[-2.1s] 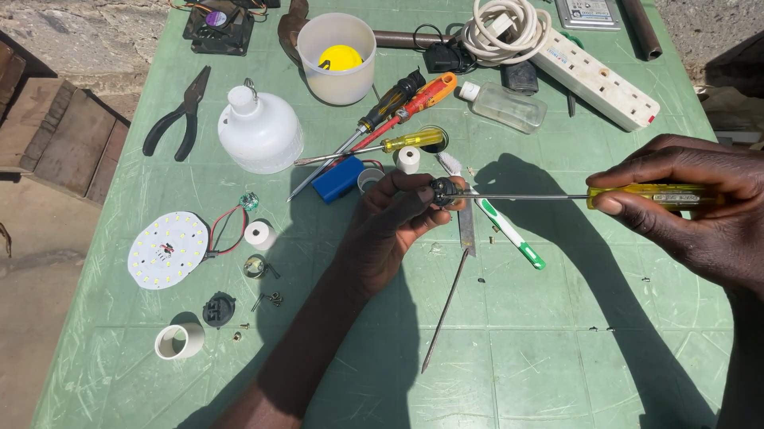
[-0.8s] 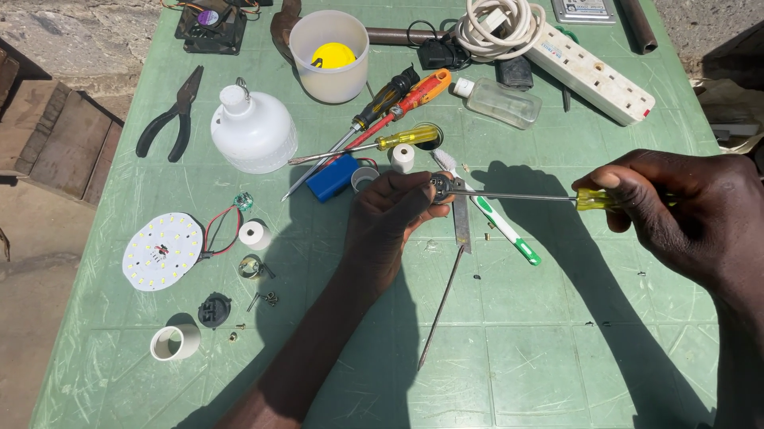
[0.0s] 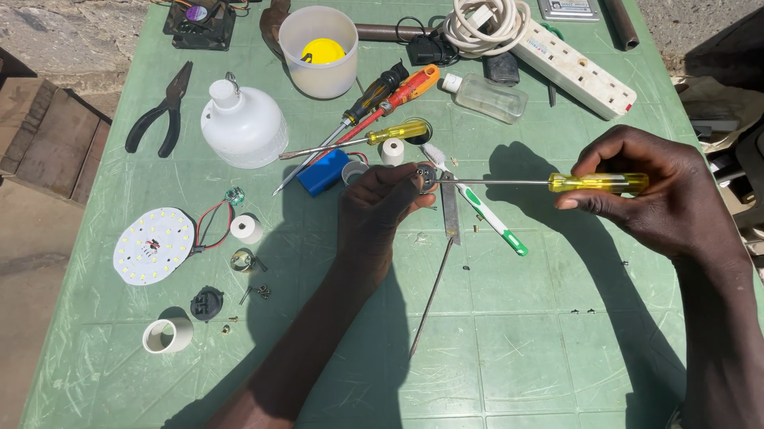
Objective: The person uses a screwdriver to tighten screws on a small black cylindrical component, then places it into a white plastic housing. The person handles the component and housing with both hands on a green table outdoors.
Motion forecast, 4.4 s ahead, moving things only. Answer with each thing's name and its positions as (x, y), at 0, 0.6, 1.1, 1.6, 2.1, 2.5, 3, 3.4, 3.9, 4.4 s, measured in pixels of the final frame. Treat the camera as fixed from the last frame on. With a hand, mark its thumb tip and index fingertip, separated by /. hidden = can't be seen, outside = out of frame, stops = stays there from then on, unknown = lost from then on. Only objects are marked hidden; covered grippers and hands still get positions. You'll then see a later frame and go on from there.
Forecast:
long yellow-handled screwdriver: (553, 182) (542, 181) (542, 181) (540, 188) (534, 180) (539, 178) (537, 178) (532, 179) (534, 172) (527, 178)
small black cylindrical component: (426, 178) (421, 178) (419, 175) (417, 175) (415, 172) (419, 174) (417, 174) (420, 174) (420, 174) (411, 162)
left hand: (418, 176)/(418, 168) (415, 179)/(415, 170) (414, 173)/(413, 167) (411, 174)/(411, 168) (409, 174)/(407, 166) (411, 174)/(410, 168) (412, 176)/(408, 170) (414, 175)/(411, 170) (414, 174)/(414, 170) (403, 166)/(397, 162)
right hand: (560, 210)/(580, 181) (548, 208)/(566, 181) (544, 209)/(571, 167) (546, 216)/(568, 169) (588, 147)/(565, 175) (585, 160)/(576, 193) (584, 162)/(588, 201) (564, 195)/(577, 177) (591, 177)/(587, 168) (571, 158)/(558, 161)

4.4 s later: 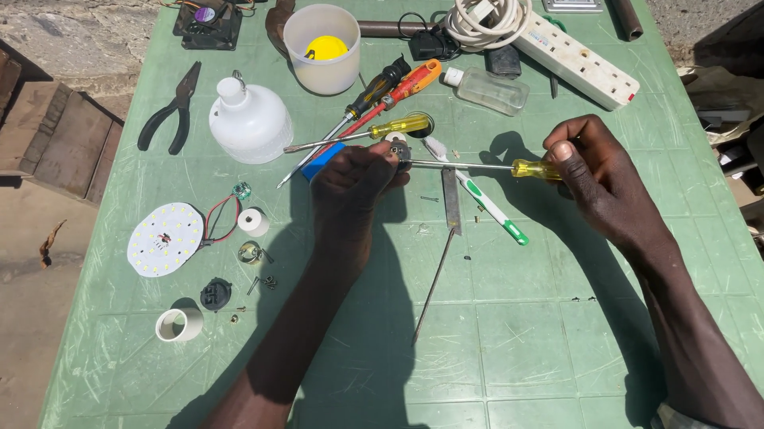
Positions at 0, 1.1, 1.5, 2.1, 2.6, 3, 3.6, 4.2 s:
long yellow-handled screwdriver: (516, 168) (513, 159) (515, 155) (542, 178) (544, 179) (546, 180) (568, 166) (552, 163)
small black cylindrical component: (400, 154) (393, 145) (393, 150) (420, 164) (414, 165) (419, 165) (397, 153) (397, 164)
left hand: (391, 159)/(387, 154) (390, 148)/(385, 132) (381, 154)/(383, 142) (409, 172)/(411, 156) (405, 171)/(406, 155) (415, 183)/(411, 161) (387, 164)/(387, 135) (373, 158)/(395, 142)
right hand: (558, 146)/(547, 151) (568, 139)/(548, 181) (549, 172)/(542, 148) (587, 158)/(561, 165) (579, 164)/(552, 195) (579, 167)/(556, 198) (614, 151)/(574, 192) (586, 149)/(565, 174)

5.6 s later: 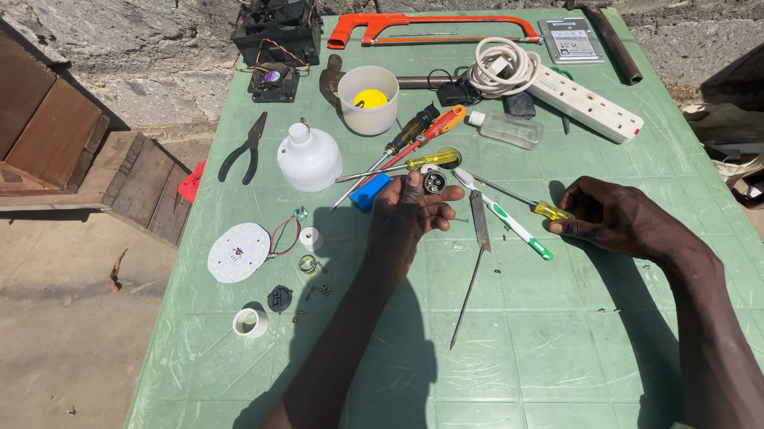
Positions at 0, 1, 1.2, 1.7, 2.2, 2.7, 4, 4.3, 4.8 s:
long yellow-handled screwdriver: (537, 207) (544, 210) (541, 209) (534, 204) (534, 207) (519, 197) (526, 192) (529, 200) (520, 212)
small black cylindrical component: (433, 182) (449, 187) (450, 188) (453, 192) (442, 195) (417, 186) (415, 191) stops
left hand: (416, 171)/(427, 185) (438, 190)/(441, 170) (442, 196)/(445, 175) (445, 200)/(450, 175) (437, 200)/(449, 175) (413, 192)/(414, 170) (418, 199)/(415, 179) (421, 202)/(418, 184) (423, 204)/(417, 185)
right hand: (553, 229)/(569, 220) (552, 183)/(559, 172) (487, 212)/(487, 204) (518, 210)/(514, 202) (553, 223)/(550, 208) (534, 201)/(542, 210) (535, 210)/(537, 173) (539, 192)/(536, 192) (520, 227)/(535, 215)

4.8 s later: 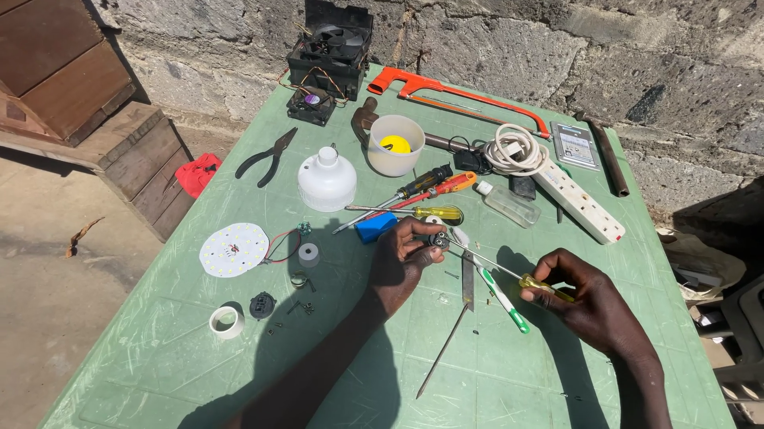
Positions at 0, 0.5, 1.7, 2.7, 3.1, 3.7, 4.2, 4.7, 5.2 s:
long yellow-handled screwdriver: (525, 281) (542, 280) (546, 282) (507, 251) stops
small black cylindrical component: (436, 241) (449, 247) (453, 247) (473, 277) (478, 284) stops
left hand: (441, 250)/(438, 232) (452, 258)/(452, 239) (454, 258)/(456, 230) (476, 283)/(479, 258) (481, 294)/(485, 272) (479, 300)/(485, 280) (481, 301)/(484, 280) (480, 305)/(481, 280) (486, 301)/(485, 281)
right hand: (522, 295)/(538, 287) (522, 290)/(552, 282) (530, 289)/(526, 274) (491, 282)/(485, 275) (489, 297)/(491, 285) (491, 292)/(491, 288) (500, 288)/(489, 287) (494, 292)/(492, 294) (491, 291)/(483, 288)

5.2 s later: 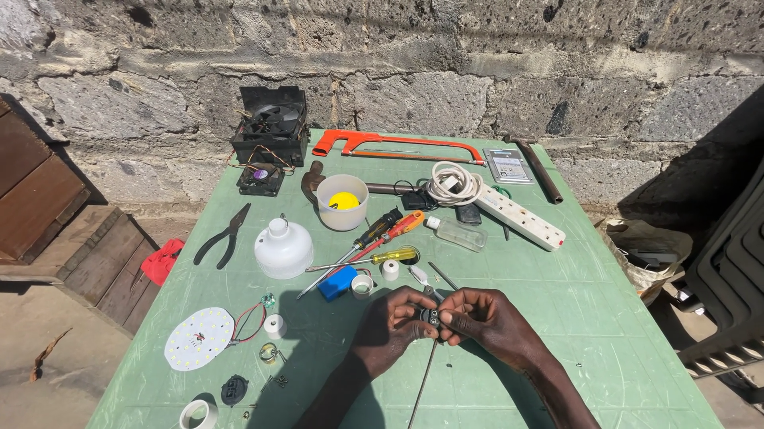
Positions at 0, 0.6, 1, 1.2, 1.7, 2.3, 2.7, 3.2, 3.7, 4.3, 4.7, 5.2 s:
left hand: (438, 327)/(435, 308) (436, 322)/(432, 303) (432, 318)/(433, 306) (435, 327)/(432, 306) (432, 324)/(428, 303) (426, 318)/(420, 298) stops
right hand: (441, 316)/(435, 315) (439, 314)/(434, 315) (439, 315)/(438, 318) (439, 324)/(439, 317) (434, 316)/(433, 311) (431, 314)/(430, 301) (435, 315)/(433, 310) (432, 312)/(430, 305) (432, 313)/(431, 307) (432, 306)/(427, 298) (430, 308)/(428, 305) (435, 313)/(432, 312)

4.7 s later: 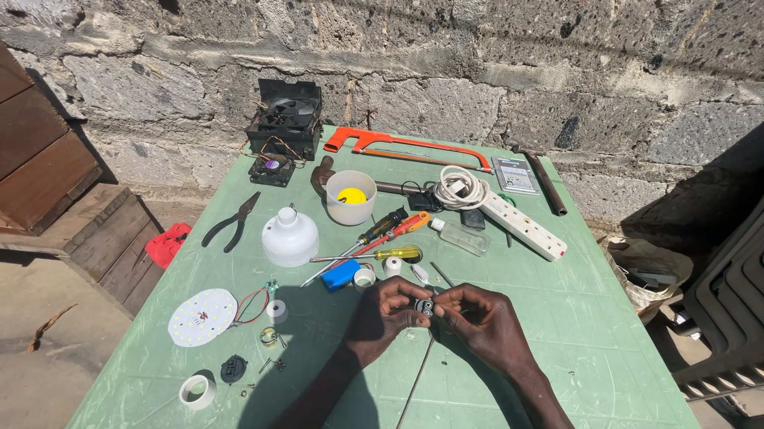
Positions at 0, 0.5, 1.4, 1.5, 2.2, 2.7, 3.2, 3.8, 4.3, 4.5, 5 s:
small black cylindrical component: (424, 307) (425, 307) (419, 297) (417, 293) (411, 298) (408, 275) (404, 273) (414, 283) (419, 292) (419, 294) (422, 298)
left hand: (427, 314)/(424, 297) (431, 318)/(425, 298) (425, 303)/(422, 284) (423, 299)/(419, 281) (420, 306)/(423, 290) (402, 276)/(406, 259) (396, 271)/(405, 259) (410, 279)/(414, 264) (411, 291)/(419, 278) (413, 291)/(422, 278) (418, 294)/(424, 283)
right hand: (435, 309)/(433, 306) (439, 314)/(437, 312) (464, 295)/(465, 284) (485, 282)/(487, 276) (482, 286)/(484, 277) (479, 289)/(480, 277) (467, 302)/(461, 290) (464, 334)/(457, 331) (462, 318)/(459, 305) (465, 299)/(462, 289) (458, 300)/(453, 289)

